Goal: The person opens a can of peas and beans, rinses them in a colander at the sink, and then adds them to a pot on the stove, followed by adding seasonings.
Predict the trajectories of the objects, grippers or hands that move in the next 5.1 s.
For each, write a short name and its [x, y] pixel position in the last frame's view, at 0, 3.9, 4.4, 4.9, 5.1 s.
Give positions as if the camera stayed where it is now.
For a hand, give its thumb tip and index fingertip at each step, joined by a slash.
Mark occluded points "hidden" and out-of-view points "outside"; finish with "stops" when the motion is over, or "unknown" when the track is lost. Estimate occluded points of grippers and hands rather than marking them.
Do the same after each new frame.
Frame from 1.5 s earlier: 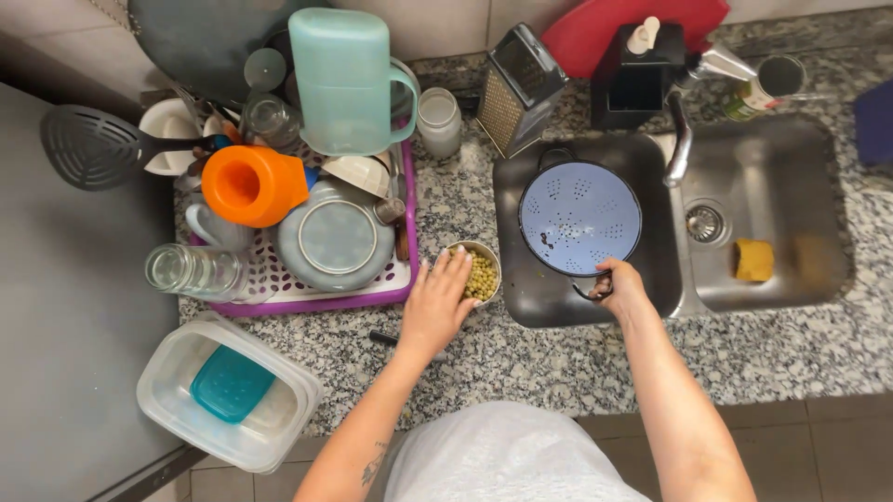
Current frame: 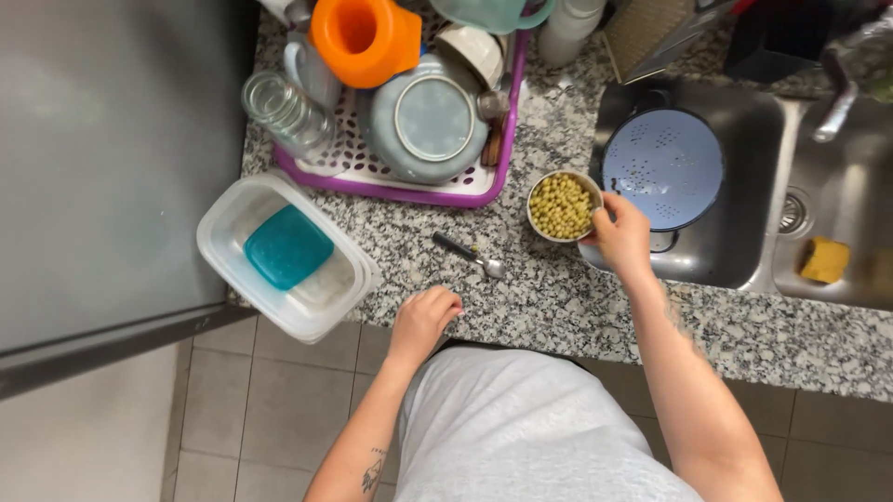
right hand: [599, 209]/[593, 197] outside outside outside outside

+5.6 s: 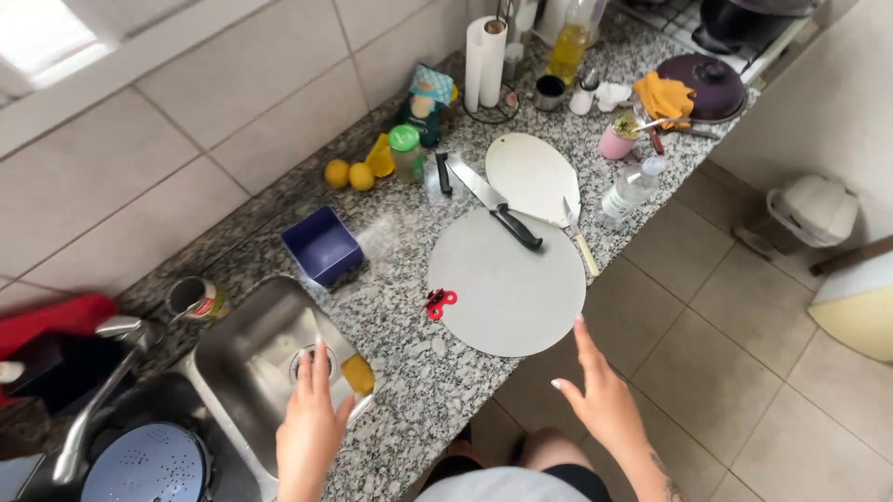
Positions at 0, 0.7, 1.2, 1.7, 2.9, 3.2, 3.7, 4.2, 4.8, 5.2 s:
clear plastic bottle: [631, 190] [636, 182] [584, 76] [567, 72] [567, 72] [567, 72] [567, 156] [587, 173] [527, 185] [294, 175]
left hand: [356, 397]/[320, 345] [534, 306]/[500, 275] [528, 292]/[490, 263] [530, 293]/[489, 264] [577, 205]/[577, 207] [551, 182]/[552, 191] [521, 136]/[519, 131] [577, 139]/[571, 130] [516, 149]/[505, 131] [288, 139]/[271, 122]
right hand: [558, 384]/[579, 321] [638, 181]/[653, 133] [579, 79]/[597, 43] [588, 141]/[593, 150] [582, 208]/[590, 203] [585, 107]/[604, 72] [578, 169]/[558, 121] [607, 184]/[580, 136] [551, 198]/[532, 125] [568, 133]/[570, 86]

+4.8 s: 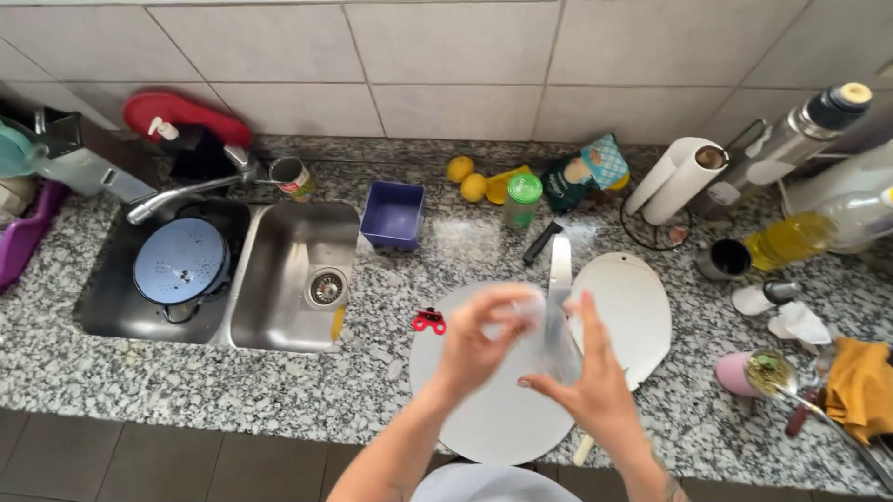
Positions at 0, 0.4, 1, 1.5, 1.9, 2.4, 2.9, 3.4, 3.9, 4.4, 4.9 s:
clear plastic bottle: [547, 339] [416, 150] [416, 156] [416, 156] [416, 156] [416, 156] [416, 156] [416, 156] [416, 156] [416, 156] hidden
open tin can: [292, 177] [292, 177] [292, 177] [283, 178] [480, 365] outside outside outside outside hidden hidden
metal spoon: [857, 449] [857, 449] [857, 449] [857, 449] [857, 449] [857, 449] [857, 449] [857, 449] [857, 449] [857, 449] [833, 423]
left hand: [527, 311]/[523, 288] [415, 125]/[413, 103] [371, 161]/[346, 140] [310, 178]/[275, 165] unknown
right hand: [532, 378]/[585, 299] [632, 335]/[683, 296] [603, 340]/[631, 302] [517, 341]/[541, 316] [475, 391]/[522, 349] outside outside outside outside outside outside

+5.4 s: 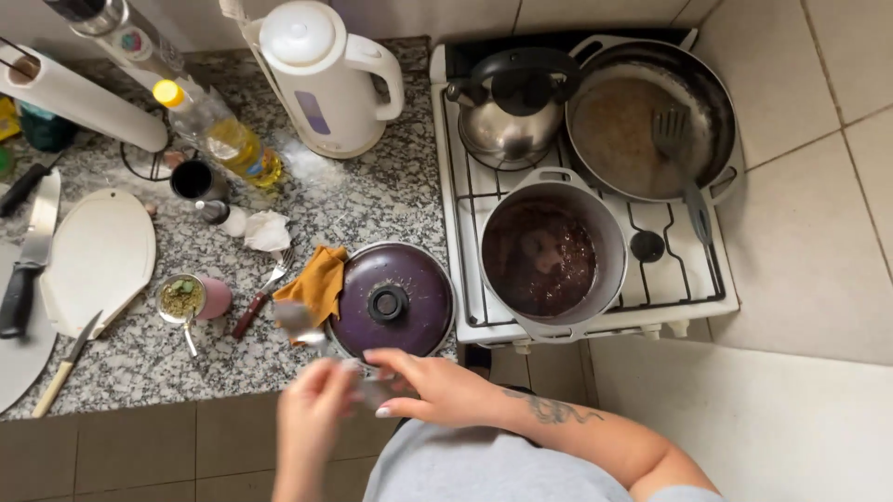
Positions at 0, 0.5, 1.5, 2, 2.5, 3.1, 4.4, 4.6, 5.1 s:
metal spoon: [321, 343] [583, 295] [574, 294] [563, 217] [538, 289] [576, 248] [587, 301] stops
left hand: [347, 368]/[350, 380] [383, 376]/[391, 370] [380, 386]/[387, 380] [384, 392]/[390, 383] [394, 388]/[401, 381] [388, 395]/[394, 384] [543, 294]/[543, 291] [553, 281]/[551, 279] [547, 290]/[547, 285]
right hand: [388, 409]/[373, 361] [621, 298]/[602, 302] [610, 304]/[596, 306] [593, 237]/[579, 237] [583, 303]/[562, 299] [601, 264]/[586, 259] [627, 323]/[620, 312] [627, 326]/[619, 315] [622, 320]/[615, 311]

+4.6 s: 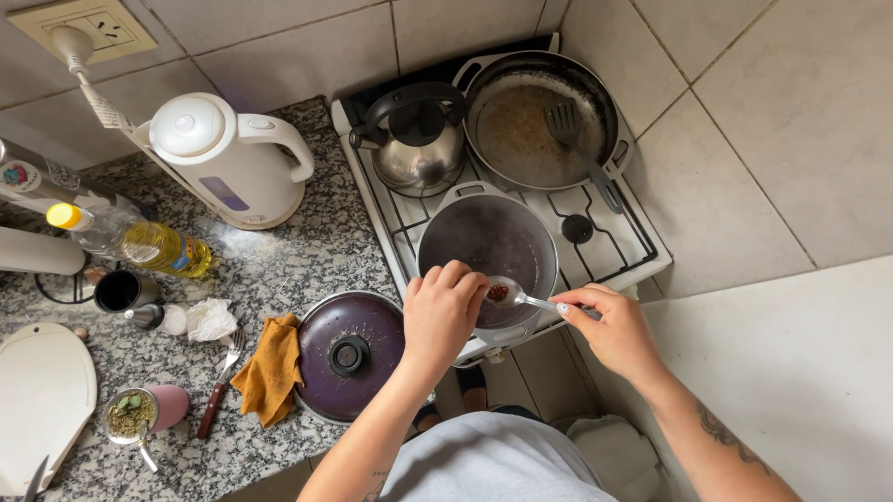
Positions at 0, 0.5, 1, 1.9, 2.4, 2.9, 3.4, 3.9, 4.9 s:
metal spoon: [527, 298] [526, 297] [528, 293] [522, 292] [520, 292] [501, 231] [494, 289] [509, 268] [515, 239]
left hand: [483, 287]/[481, 286] [482, 297]/[482, 292] [483, 293]/[483, 286] [437, 424]/[446, 431] [315, 459]/[323, 448] [317, 469]/[327, 458] [330, 465]/[341, 451] [330, 465]/[340, 453] [339, 453]/[352, 441]
right hand: [560, 308]/[551, 300] [553, 305]/[545, 298] [553, 301]/[543, 294] [503, 262]/[491, 266] [555, 291]/[537, 296] [532, 246]/[521, 247] [525, 281]/[507, 285] [546, 278]/[532, 281] [547, 253]/[535, 255]

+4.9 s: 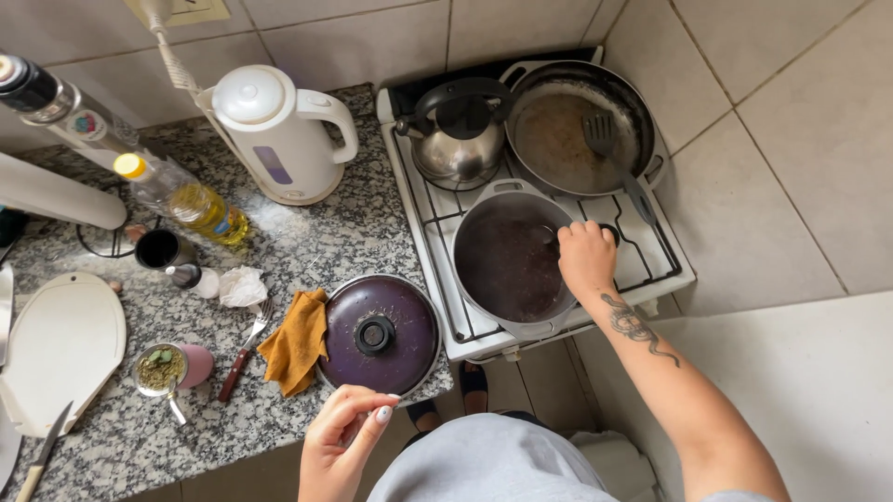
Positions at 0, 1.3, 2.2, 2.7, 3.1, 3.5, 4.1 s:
metal spoon: [551, 236] [568, 288] [502, 258] [540, 291] [539, 245] [550, 256] [353, 244]
left hand: [386, 412]/[398, 402] [522, 267]/[520, 265] outside [344, 403]/[351, 405] [361, 403]/[367, 404] [357, 402]/[366, 401] [318, 445]/[329, 445]
right hand: [582, 252]/[569, 252] [595, 294]/[590, 287] [549, 262]/[528, 263] [584, 292]/[563, 293] [576, 250]/[562, 247] [569, 292]/[566, 280] [396, 357]/[397, 355]

